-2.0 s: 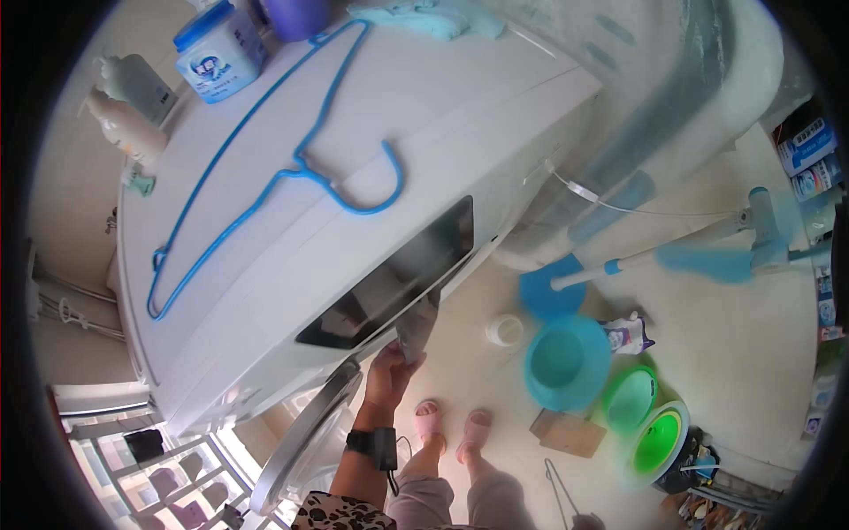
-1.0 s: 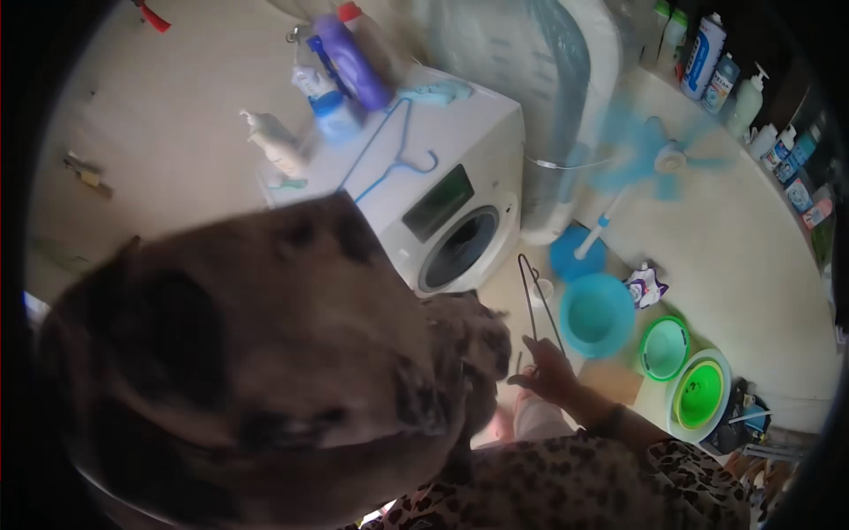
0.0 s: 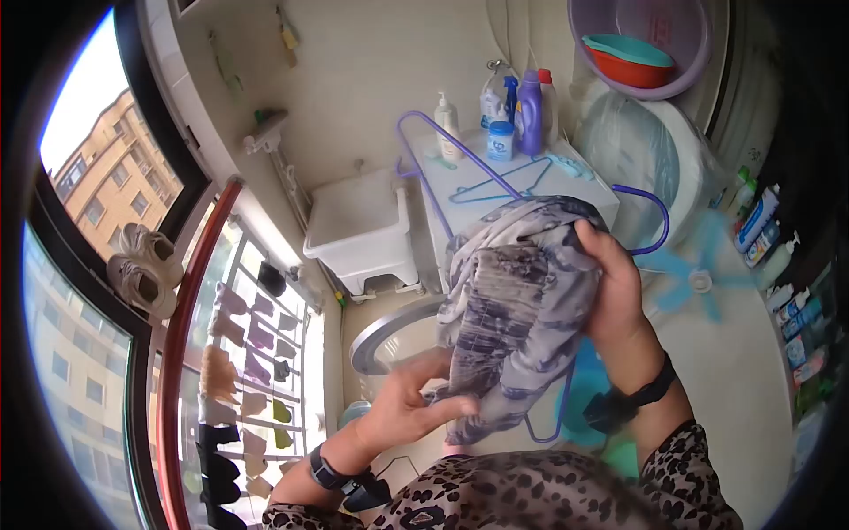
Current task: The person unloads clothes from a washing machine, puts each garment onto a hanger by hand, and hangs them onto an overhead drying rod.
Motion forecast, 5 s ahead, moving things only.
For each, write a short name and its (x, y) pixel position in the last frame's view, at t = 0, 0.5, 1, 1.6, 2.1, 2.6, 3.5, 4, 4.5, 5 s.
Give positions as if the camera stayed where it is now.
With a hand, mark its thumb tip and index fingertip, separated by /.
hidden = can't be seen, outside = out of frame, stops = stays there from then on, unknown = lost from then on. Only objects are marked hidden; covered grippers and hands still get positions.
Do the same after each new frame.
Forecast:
grey patterned shorts: (517, 311) (544, 398) (480, 351) (494, 383) (520, 394) (434, 420) (450, 416) (407, 379) (414, 430) (425, 419)
purple clothes hanger: (531, 219) (578, 311) (568, 308) (627, 251) (697, 277) (587, 354) (562, 407) (584, 304) (445, 347) (129, 332)
left hand: (474, 397)/(472, 368) (550, 392)/(574, 336) (530, 356)/(530, 278) (421, 423)/(404, 413) (402, 391)/(411, 381) (300, 291)/(301, 271) (477, 375)/(439, 318) (397, 284)/(364, 286) (310, 373)/(287, 368) (72, 325)/(83, 321)
right hand: (587, 219)/(541, 216) (567, 296)/(553, 311) (542, 345)/(555, 329) (607, 254)/(592, 220) (679, 281)/(676, 246) (577, 383)/(570, 361) (553, 403)/(522, 381) (563, 458)/(586, 415) (582, 407)/(586, 399) (805, 333)/(810, 214)

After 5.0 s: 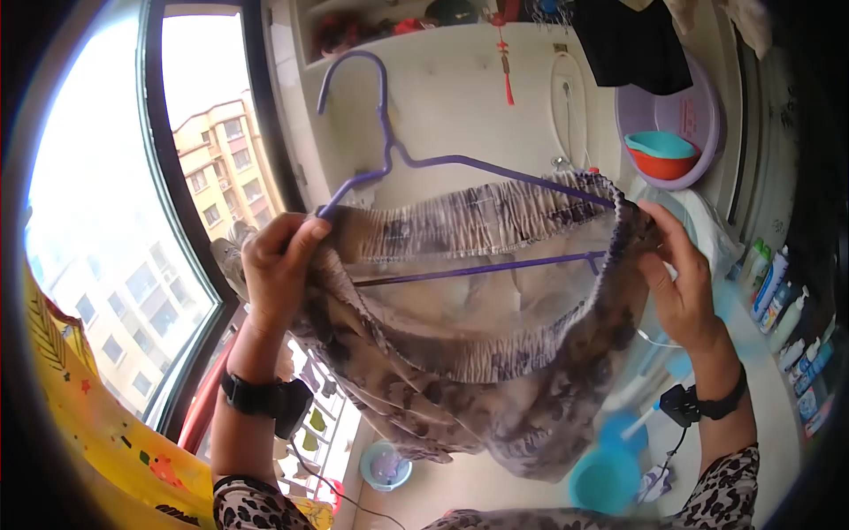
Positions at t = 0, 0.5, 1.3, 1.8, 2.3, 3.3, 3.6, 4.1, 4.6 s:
grey patterned shorts: (471, 344) (445, 312) (235, 216) (214, 287) hidden hidden hidden hidden hidden
purple clothes hanger: (444, 212) (350, 94) hidden hidden hidden hidden hidden hidden hidden
blue clothes hanger: (557, 267) (557, 267) (557, 267) (557, 267) (567, 264) (599, 361) (600, 416) (578, 483) (579, 472)
left hand: (321, 224)/(316, 230) (90, 234)/(136, 179) (454, 367)/(432, 344) (405, 282)/(394, 280) (530, 276)/(533, 274) (556, 403)/(561, 404) (558, 389)/(557, 385) (564, 377)/(567, 369) (547, 375)/(549, 378)
right hand: (643, 261)/(648, 215) (657, 106)/(657, 99) unknown

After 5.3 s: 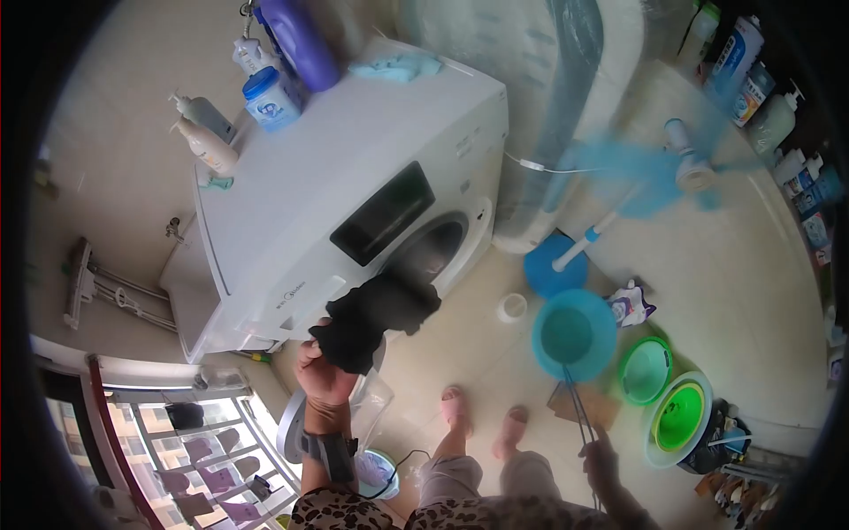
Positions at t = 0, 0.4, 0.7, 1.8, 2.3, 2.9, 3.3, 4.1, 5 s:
blue clothes hanger: (584, 431) (542, 397) (722, 237) hidden (137, 450) outside outside (252, 501) outside
black T-shirt: (371, 318) (338, 439) hidden hidden hidden hidden hidden hidden hidden
left hand: (314, 350)/(329, 317) (124, 473)/(128, 419) unknown
right hand: (592, 446)/(588, 437) (535, 485)/(543, 452) unknown

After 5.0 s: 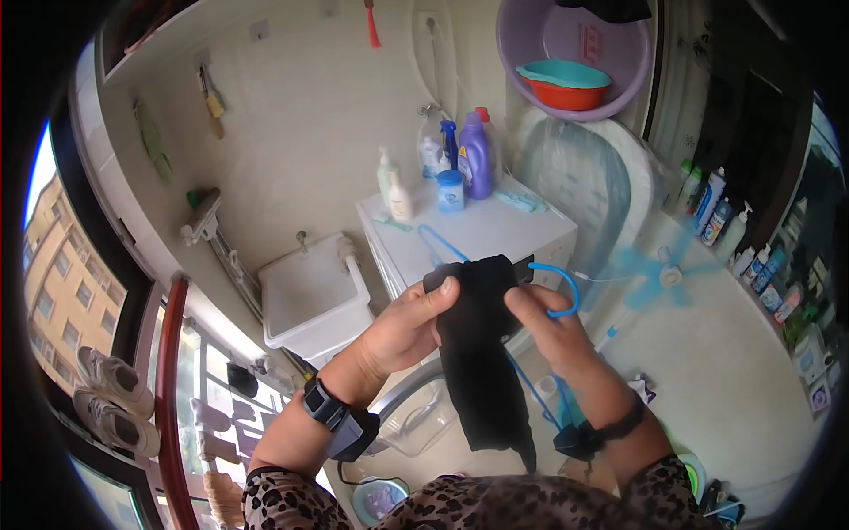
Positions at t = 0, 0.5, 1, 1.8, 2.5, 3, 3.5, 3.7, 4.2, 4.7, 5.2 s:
blue clothes hanger: (517, 318) (579, 258) (559, 268) (617, 198) (524, 292) (543, 314) (531, 332) (541, 325) (520, 236) (474, 221) (467, 251)
black T-shirt: (482, 351) (494, 317) (455, 333) (508, 316) (449, 340) (492, 367) (472, 346) (481, 349) (474, 330) (486, 313) (500, 317)
left hand: (449, 275)/(483, 280) (406, 272)/(436, 279) (409, 251)/(448, 264) (432, 349)/(417, 339) (386, 244)/(399, 217) (400, 264)/(434, 238) (430, 272)/(454, 239) (470, 271)/(474, 242) (393, 229)/(391, 234) (359, 251)/(362, 251) (373, 253)/(372, 252)
right hand: (511, 292)/(503, 300) (615, 246)/(602, 245) (544, 292)/(550, 289) (612, 196)/(603, 182) (559, 353)/(548, 295) (586, 337)/(559, 300) (558, 350)/(534, 322) (568, 340)/(544, 307) (618, 293)/(620, 267) (622, 286)/(620, 277) (643, 236)/(634, 216)

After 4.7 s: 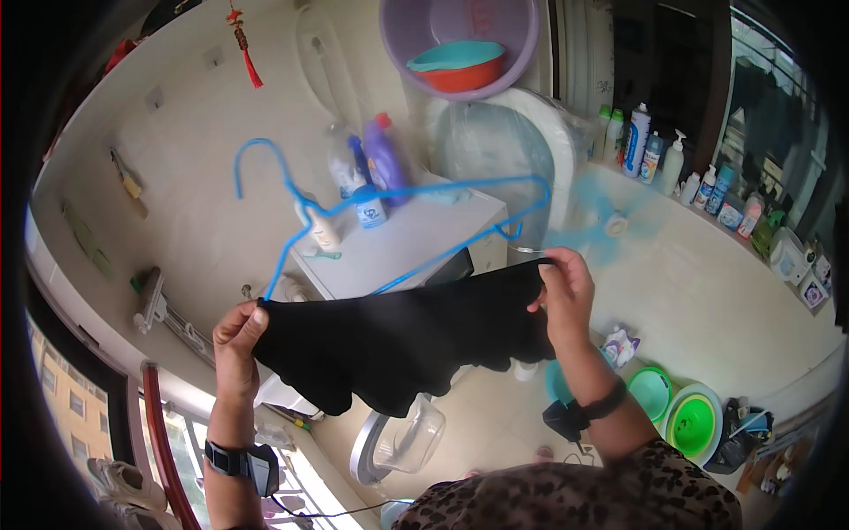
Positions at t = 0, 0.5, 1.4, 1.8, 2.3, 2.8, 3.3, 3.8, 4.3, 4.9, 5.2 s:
blue clothes hanger: (365, 245) (368, 277) (409, 301) (389, 174) hidden outside hidden hidden hidden hidden hidden
black T-shirt: (398, 338) (421, 333) (388, 365) (387, 316) (185, 207) (160, 308) (189, 239) (74, 209) (65, 240) (104, 185) (145, 206)
left hand: (262, 312)/(267, 309) (277, 309)/(279, 306) (233, 311)/(237, 299) (220, 265)/(220, 242) (84, 302)/(71, 269) unknown
right hand: (548, 263)/(543, 254) (540, 213)/(525, 193) (560, 258)/(562, 252) (562, 214)/(562, 214) outside outside outside unknown

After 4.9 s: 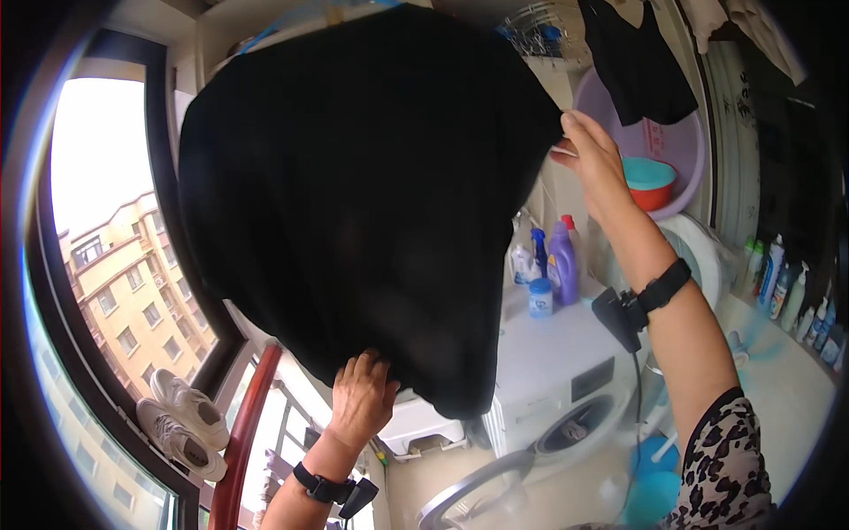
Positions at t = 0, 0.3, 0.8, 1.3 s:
black T-shirt: (371, 199) (411, 237) (411, 237) hidden
left hand: (392, 386)/(387, 365) (504, 447)/(502, 433) (593, 490)/(591, 483) outside
right hand: (567, 119)/(559, 118) (598, 371)/(588, 360) (669, 519)/(663, 524) unknown

